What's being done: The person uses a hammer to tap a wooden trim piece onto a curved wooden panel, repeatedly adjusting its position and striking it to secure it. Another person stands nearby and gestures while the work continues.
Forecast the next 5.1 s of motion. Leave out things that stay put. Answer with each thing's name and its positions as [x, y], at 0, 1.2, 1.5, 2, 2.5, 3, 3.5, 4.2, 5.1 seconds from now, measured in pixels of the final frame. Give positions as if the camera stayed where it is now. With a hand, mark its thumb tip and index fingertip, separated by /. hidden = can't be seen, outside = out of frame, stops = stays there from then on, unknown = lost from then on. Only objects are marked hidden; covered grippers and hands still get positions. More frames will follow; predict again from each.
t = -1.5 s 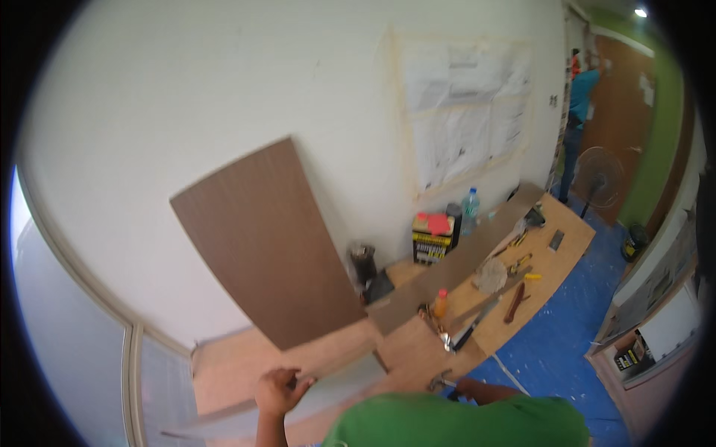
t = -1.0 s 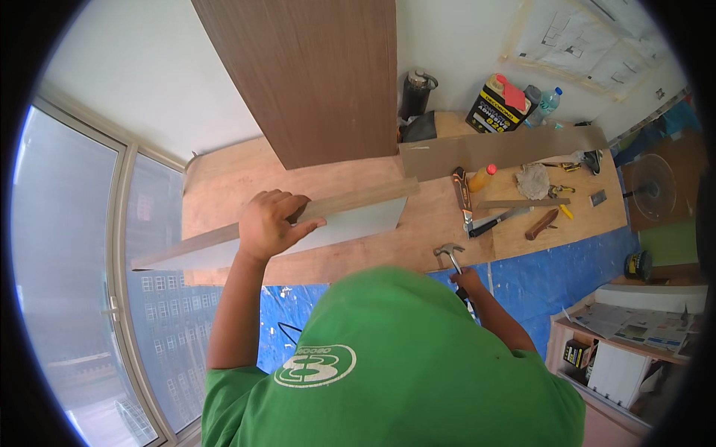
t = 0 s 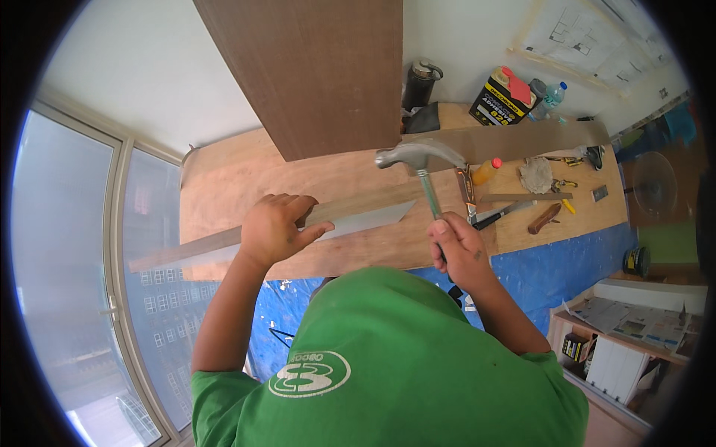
claw hammer with teal handle: [431, 199] [324, 225] [411, 202] [343, 219] [462, 197] [479, 239] [463, 253] [470, 230] [465, 223]
white-faced wooden panel with edge trim strip: [319, 220] [304, 239] [309, 239] [306, 234] stops
left hand: [328, 228]/[310, 210] [280, 253]/[305, 223] [285, 252]/[308, 219] [282, 246]/[307, 214] [287, 245]/[312, 212] [284, 255]/[324, 224] [280, 250]/[324, 222] stops
right hand: [438, 221]/[430, 237] [325, 248]/[334, 270] [403, 229]/[406, 249] [344, 242]/[352, 262] [461, 208]/[449, 234] [470, 268]/[466, 295] [456, 277]/[463, 299] [466, 261]/[477, 233] [467, 253]/[473, 227]

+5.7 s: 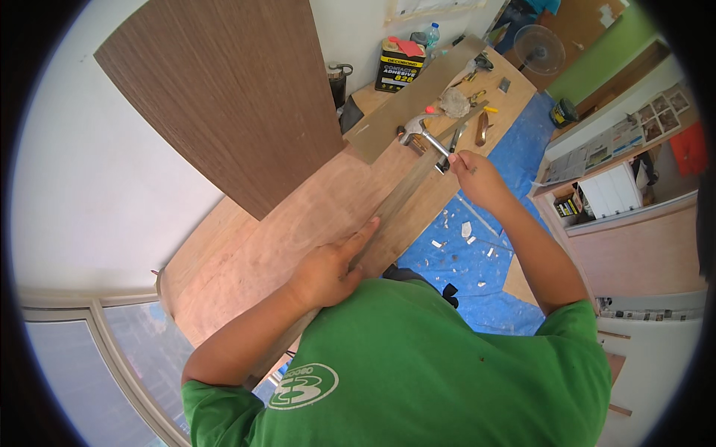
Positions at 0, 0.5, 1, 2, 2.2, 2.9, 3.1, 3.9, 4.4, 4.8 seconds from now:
claw hammer with teal handle: [437, 145] [398, 196] [413, 179] [474, 140] [467, 149] [460, 136] [458, 131] [455, 149] [448, 138] [454, 134]
left hand: [355, 274]/[372, 216] [358, 273]/[378, 217] [362, 273]/[379, 216] [351, 271]/[372, 214] [350, 270]/[371, 212] [341, 255]/[358, 204] [342, 255]/[360, 209] stops
right hand: [451, 156]/[456, 171] [419, 211]/[421, 215] [431, 191]/[436, 199] [485, 161]/[492, 176] [479, 164]/[487, 177] [468, 150]/[460, 135] [469, 154]/[461, 131] [468, 169]/[458, 145] [465, 154]/[455, 137] [468, 157]/[458, 139]

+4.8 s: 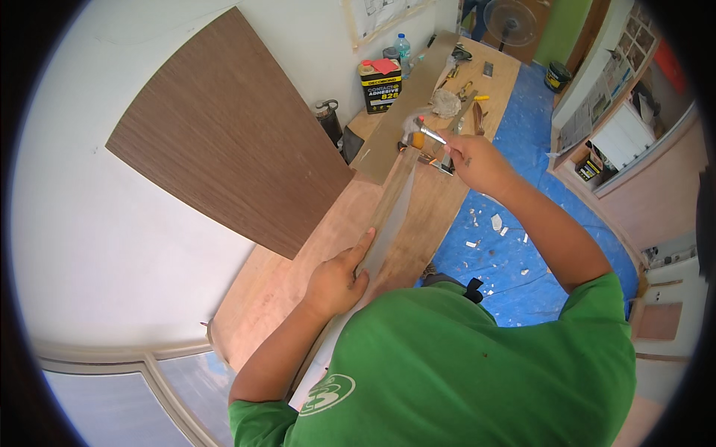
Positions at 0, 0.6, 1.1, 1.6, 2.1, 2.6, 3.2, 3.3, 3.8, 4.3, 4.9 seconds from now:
claw hammer with teal handle: [433, 135] [445, 145] [491, 229] [489, 226] [488, 224] [467, 258] [420, 185] [418, 182] [439, 147] [447, 130] [481, 97]
white-faced wooden panel with edge trim strip: [374, 246] [376, 244] [345, 285] [335, 329] [335, 329] [350, 287] [361, 252] [361, 250] [383, 214] [383, 205] [376, 232]
left hand: [362, 276]/[369, 228] [363, 275]/[367, 229] [336, 302]/[310, 275] [324, 323]/[299, 336] [322, 336]/[302, 332] [316, 348]/[297, 345] [310, 365]/[291, 352] [306, 365]/[289, 354] [326, 318]/[310, 309] [347, 280]/[331, 267] [327, 315]/[306, 315]
right hand: [451, 153]/[438, 139] [458, 158]/[450, 148] [489, 233]/[492, 240] [509, 253]/[514, 255] [486, 245]/[489, 246] [455, 249]/[453, 255] [410, 172]/[401, 167] [406, 172]/[396, 168] [429, 133]/[420, 134] [438, 119]/[431, 119] [480, 93]/[471, 101]

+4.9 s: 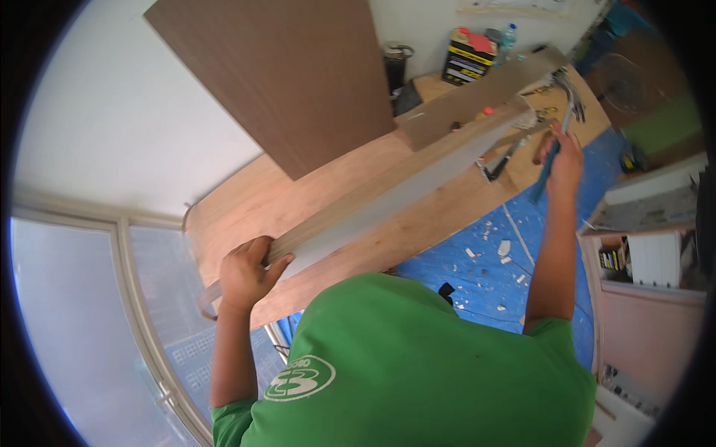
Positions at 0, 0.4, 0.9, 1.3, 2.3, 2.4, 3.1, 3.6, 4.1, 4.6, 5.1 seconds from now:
claw hammer with teal handle: [562, 132] [528, 112] [505, 135] [416, 181] [294, 256] [280, 266] [360, 222] [373, 214] [312, 246] [266, 263] [240, 279]
white-faced wooden panel with edge trim strip: [380, 201] [389, 192] [375, 199] [359, 207] [289, 247] [287, 249] [276, 245] [276, 247] [253, 270] [236, 278] [243, 276]
left hand: [289, 258]/[270, 248] [295, 257]/[271, 243] [295, 257]/[273, 249] [299, 258]/[279, 244] [267, 285]/[251, 273] [266, 286]/[251, 274] [264, 287]/[250, 276] [265, 287]/[254, 271] [237, 304]/[231, 286] [228, 298]/[222, 280] [238, 299]/[228, 283]
right hand: [563, 127]/[549, 128] [529, 113]/[525, 133] [504, 136]/[505, 155] [421, 200]/[432, 214] [291, 272]/[312, 293] [278, 281]/[300, 301] [355, 239]/[365, 263] [366, 230]/[373, 256] [309, 256]/[325, 285] [261, 276]/[282, 299] [236, 295]/[260, 310]

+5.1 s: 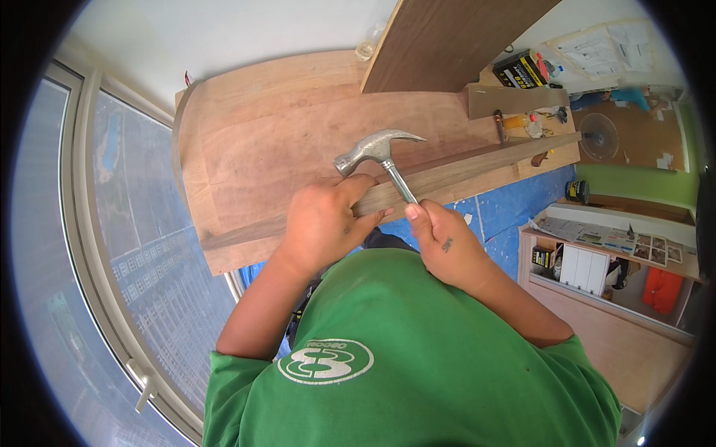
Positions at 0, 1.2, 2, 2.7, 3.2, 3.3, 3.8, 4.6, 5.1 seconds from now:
claw hammer with teal handle: [401, 184] [420, 179] [489, 163] [499, 160] [552, 150] [555, 145] [568, 137] [567, 146] [561, 136]
white-faced wooden panel with edge trim strip: [420, 181] [429, 177] [436, 176] [461, 161] [484, 154] [483, 146] [479, 134] [536, 149] [531, 144]
left hand: [378, 213]/[368, 187] [378, 204]/[366, 181] [369, 207]/[356, 185] [360, 211]/[348, 191] [374, 204]/[355, 192] [375, 200]/[360, 187] [385, 176]/[374, 168] [496, 161]/[490, 143] [499, 157]/[494, 136]
right hand: [408, 205]/[417, 229] [427, 197]/[431, 221] [487, 176]/[478, 199] [500, 171]/[492, 191] [553, 154]/[541, 168] [558, 150]/[546, 162] [568, 138]/[559, 151] [566, 140]/[564, 135] [563, 133]/[558, 124]

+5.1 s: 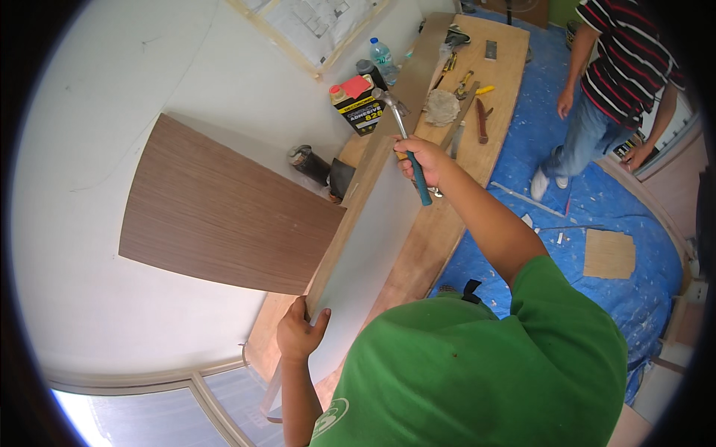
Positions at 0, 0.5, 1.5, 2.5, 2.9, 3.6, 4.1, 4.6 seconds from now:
claw hammer with teal handle: [406, 141] [404, 140] [306, 183] [303, 215] [296, 216] [293, 213] [303, 205] [303, 202]
white-faced wooden panel with edge trim strip: [356, 246] [357, 250] [327, 328] [315, 331] [320, 331] [320, 327] [324, 317] [325, 316]
left hand: [326, 313]/[308, 305] [328, 311]/[305, 295] [328, 295]/[311, 290] [319, 299]/[305, 297] [246, 347]/[260, 351] [252, 345]/[261, 348] [260, 336]/[267, 340] [261, 336]/[267, 339]
right hand: [395, 145]/[390, 137] [393, 147]/[392, 138] [297, 187]/[301, 194] [289, 220]/[292, 224] [283, 220]/[288, 224] [283, 219]/[285, 224] [292, 210]/[292, 216] [293, 208]/[293, 214]

